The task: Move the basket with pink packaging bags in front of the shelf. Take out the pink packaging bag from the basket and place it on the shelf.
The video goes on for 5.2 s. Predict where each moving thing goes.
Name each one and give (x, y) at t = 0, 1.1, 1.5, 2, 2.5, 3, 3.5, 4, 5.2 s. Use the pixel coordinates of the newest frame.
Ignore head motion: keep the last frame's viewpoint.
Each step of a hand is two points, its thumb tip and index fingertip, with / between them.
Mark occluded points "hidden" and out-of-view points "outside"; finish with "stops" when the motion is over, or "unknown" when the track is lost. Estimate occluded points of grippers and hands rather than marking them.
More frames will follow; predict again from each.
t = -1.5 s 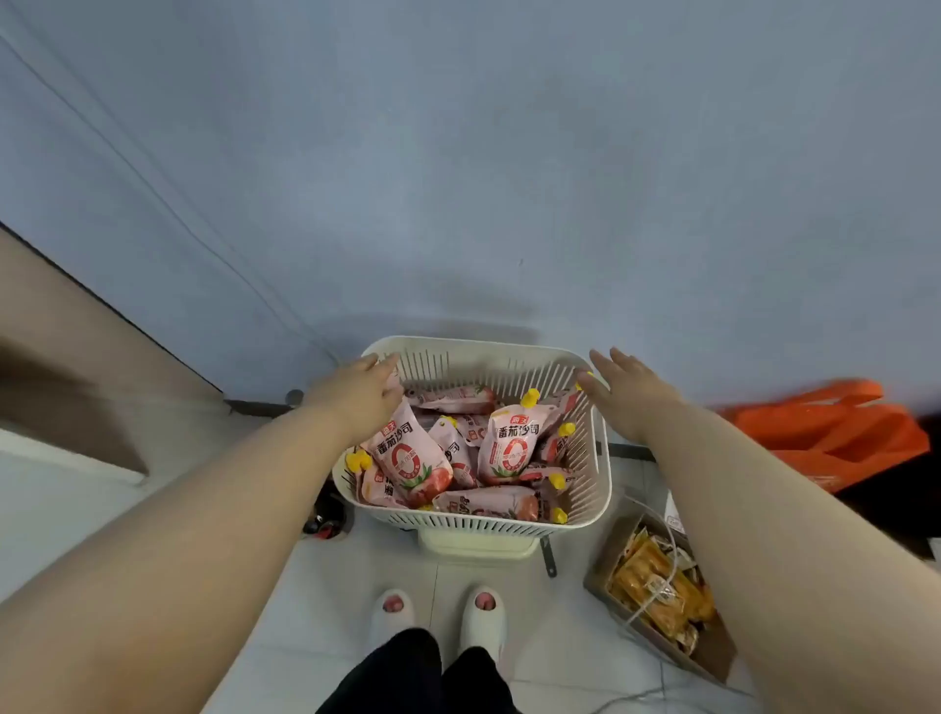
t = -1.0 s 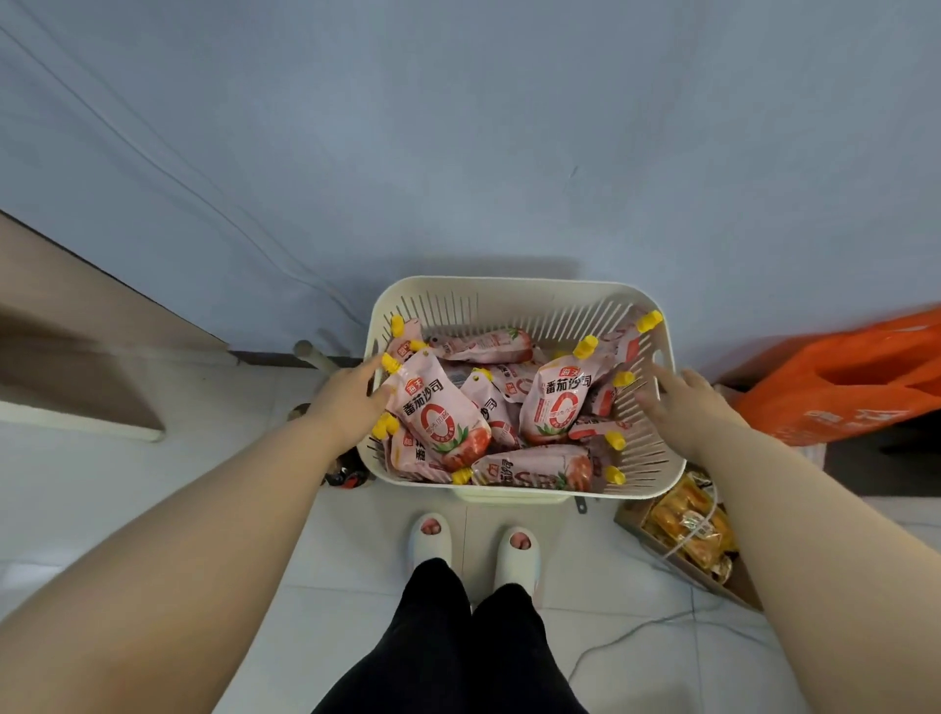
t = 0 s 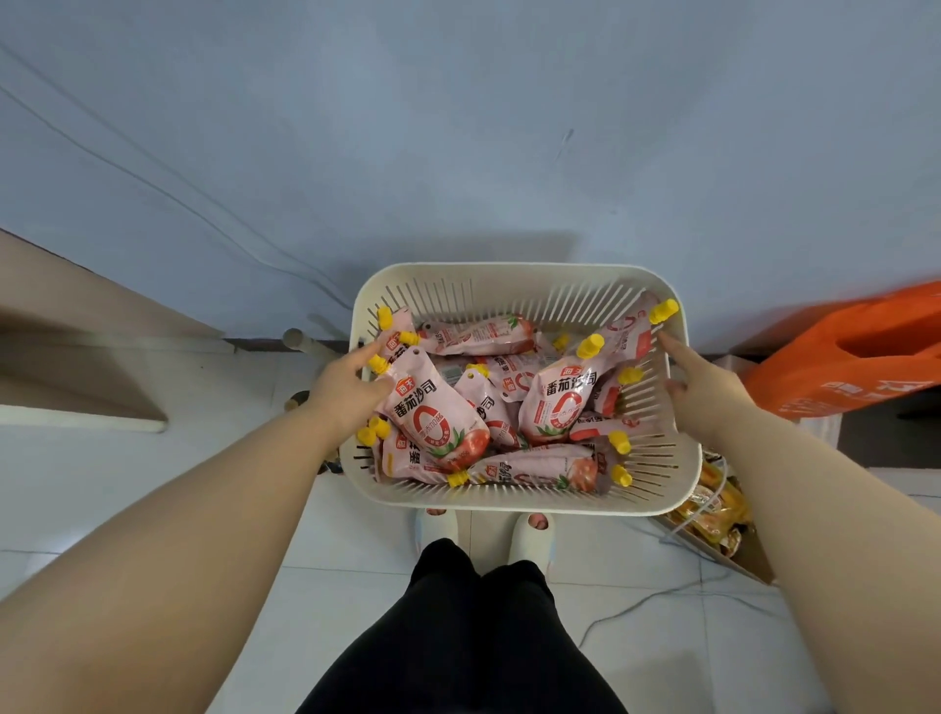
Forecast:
white slotted plastic basket: (520, 390) outside outside hidden outside outside outside outside outside
pink ketchup pouch with yellow cap: (432, 412) (432, 412) (432, 412) (432, 412) (432, 412) (432, 412) (432, 412) (432, 412) outside
pink ketchup pouch with yellow cap: (559, 397) (559, 397) (559, 397) (559, 397) (559, 397) (559, 397) (559, 397) (559, 397) outside
left hand: (391, 373)/(387, 329) outside outside unknown
right hand: (667, 378)/(661, 327) outside unknown

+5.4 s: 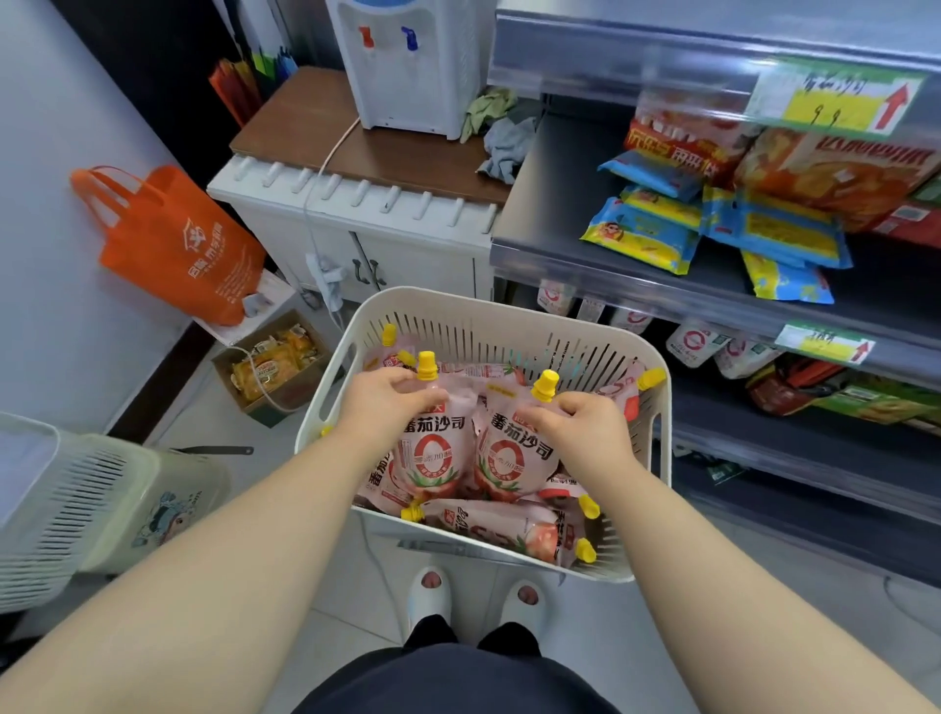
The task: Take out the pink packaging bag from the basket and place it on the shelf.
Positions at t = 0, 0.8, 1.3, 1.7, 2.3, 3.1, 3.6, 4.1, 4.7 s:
pink ketchup pouch with yellow cap: (434, 442) (441, 439) (445, 445) (466, 352) (503, 148) outside outside outside outside
pink ketchup pouch with yellow cap: (516, 449) (519, 444) (529, 431) (564, 365) (636, 297) (815, 323) (857, 283) (787, 290) (764, 179)
left hand: (448, 388)/(433, 375) (446, 404)/(433, 387) (450, 412)/(444, 411) (454, 317)/(449, 304) (502, 38)/(505, 15) outside outside outside outside
right hand: (518, 408)/(547, 437) (514, 422)/(521, 417) (523, 402)/(526, 407) (562, 312)/(560, 315) (667, 210)/(658, 204) (928, 228)/(878, 205) outside/(875, 185) (824, 236)/(817, 212) (848, 18)/(806, 48)

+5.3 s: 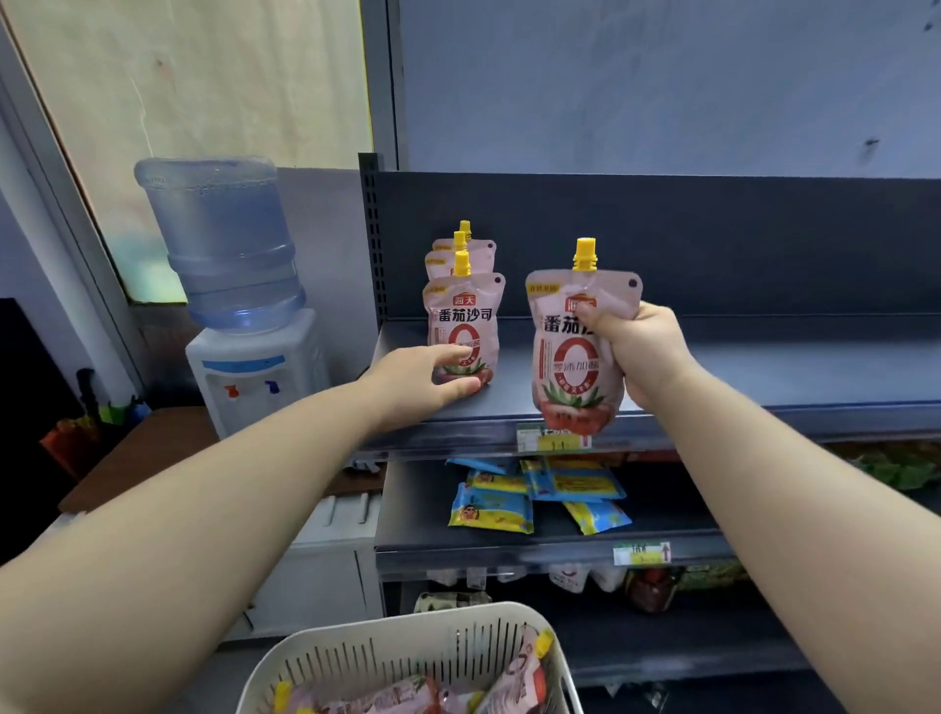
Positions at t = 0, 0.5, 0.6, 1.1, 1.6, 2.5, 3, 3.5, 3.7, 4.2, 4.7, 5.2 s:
pink ketchup pouch with yellow cap: (579, 350) (559, 287) (549, 287) (533, 287) stops
left hand: (477, 380)/(473, 343) (578, 368)/(577, 335) (588, 362)/(586, 330) (586, 365)/(583, 337) (587, 383)/(578, 345) (479, 515)/(478, 452) (403, 681)/(404, 610) outside outside outside outside/(364, 701) outside
right hand: (575, 307)/(573, 310) (555, 258)/(556, 263) (546, 260)/(545, 264) (532, 264)/(531, 268) (564, 269)/(581, 240) (484, 491)/(480, 419) (468, 668)/(467, 589) outside/(415, 712) outside outside/(419, 706) outside outside

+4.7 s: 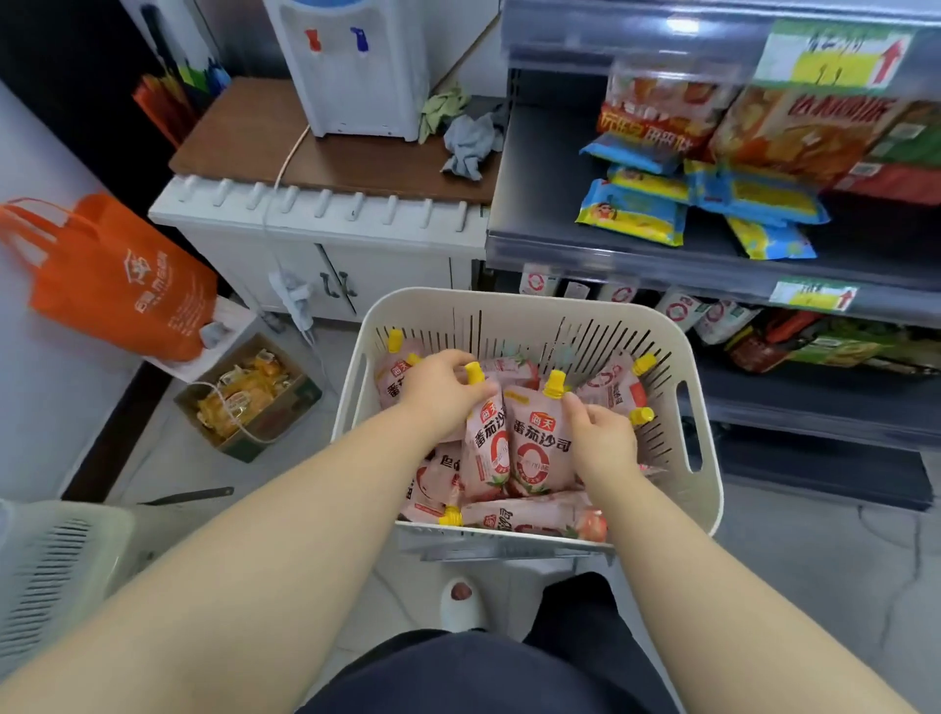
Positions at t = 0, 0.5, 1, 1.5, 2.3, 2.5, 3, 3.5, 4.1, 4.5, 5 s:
pink ketchup pouch with yellow cap: (487, 439) (483, 440) (456, 438) (466, 442) (470, 422) (474, 421) (476, 439) (472, 436) (518, 298) (629, 167) outside
pink ketchup pouch with yellow cap: (540, 442) (539, 443) (540, 442) (536, 446) (538, 441) (539, 440) (537, 441) (540, 440) (650, 294) (885, 129) outside
left hand: (498, 382)/(475, 355) (496, 409)/(469, 408) (466, 396)/(458, 404) (472, 390)/(458, 395) (463, 365)/(466, 384) (466, 366)/(466, 381) (505, 387)/(472, 383) (479, 394)/(464, 396) (528, 251)/(533, 239) (677, 73)/(674, 77) outside
right hand: (568, 391)/(576, 436) (540, 409)/(547, 405) (541, 408)/(543, 410) (532, 409)/(539, 416) (534, 403)/(539, 411) (530, 410)/(538, 416) (534, 408)/(540, 412) (536, 403)/(542, 415) (667, 244)/(661, 246) (935, 28)/(920, 31) outside

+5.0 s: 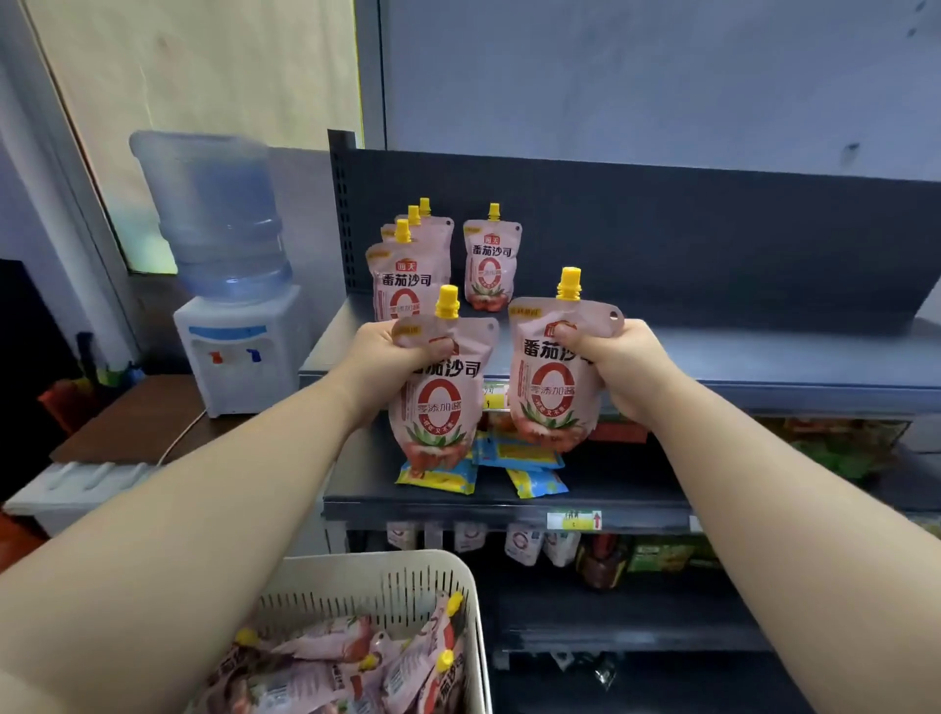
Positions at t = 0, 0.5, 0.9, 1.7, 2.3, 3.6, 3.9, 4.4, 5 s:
pink ketchup pouch with yellow cap: (440, 392) (471, 340) (473, 303) (493, 305) stops
pink ketchup pouch with yellow cap: (557, 374) (557, 322) (553, 294) (504, 275) (493, 284) (490, 257) stops
left hand: (454, 346)/(454, 338) (487, 287)/(475, 266) (497, 252)/(497, 217) (489, 265)/(495, 249) (494, 261)/(502, 242) (496, 240)/(489, 198) (477, 244)/(475, 189) (412, 335)/(411, 276) (339, 548)/(332, 487)
right hand: (554, 327)/(552, 327) (570, 275)/(569, 277) (552, 242)/(557, 241) (510, 233)/(509, 230) (496, 253)/(497, 257) (537, 197)/(539, 182) (513, 215)/(519, 187) (441, 318)/(450, 276) (399, 529)/(400, 475)

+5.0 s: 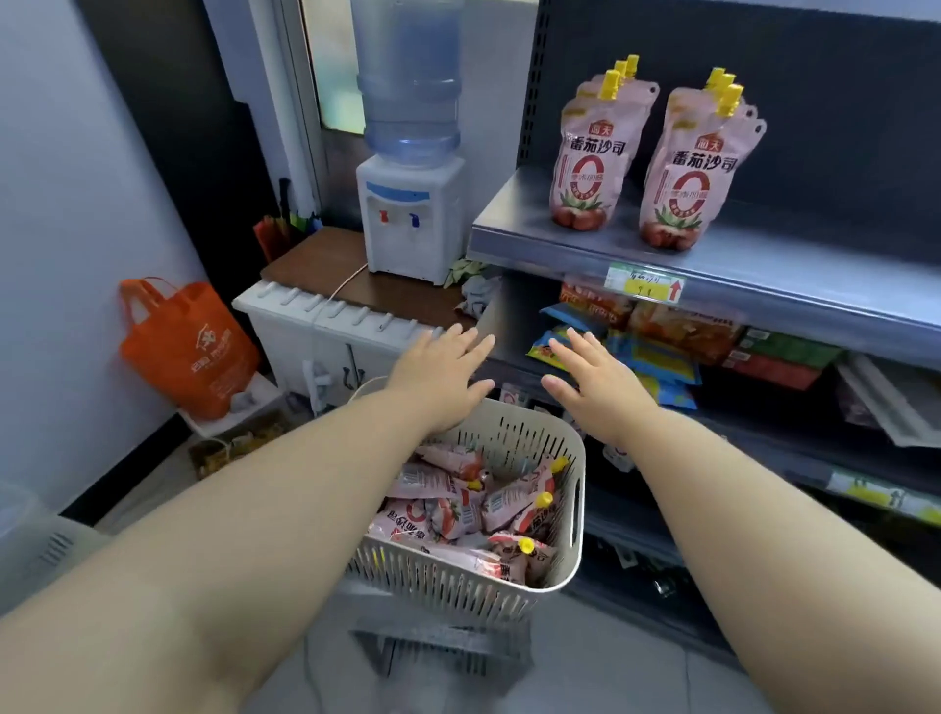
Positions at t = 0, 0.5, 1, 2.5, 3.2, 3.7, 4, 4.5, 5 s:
pink ketchup pouch with yellow cap: (423, 483) (423, 483) (423, 483) (429, 477) (417, 488) (446, 460) (420, 459) (420, 453) (428, 436)
pink ketchup pouch with yellow cap: (515, 499) (515, 499) (515, 499) (479, 475) (485, 494) (486, 492) (483, 492) (483, 491) (491, 468)
left hand: (492, 373)/(492, 326) (411, 467)/(407, 425) (386, 449)/(392, 418) (416, 485)/(428, 455) (455, 485)/(458, 468) (437, 442)/(446, 437) (417, 438)/(433, 424) (423, 426)/(427, 423) (428, 404)/(430, 399)
right hand: (544, 374)/(551, 333) (509, 475)/(515, 434) (449, 477)/(470, 450) (500, 459)/(497, 477) (502, 469)/(503, 476) (506, 475)/(501, 482) (506, 474)/(502, 483) (505, 475)/(501, 485) (513, 444)/(504, 447)

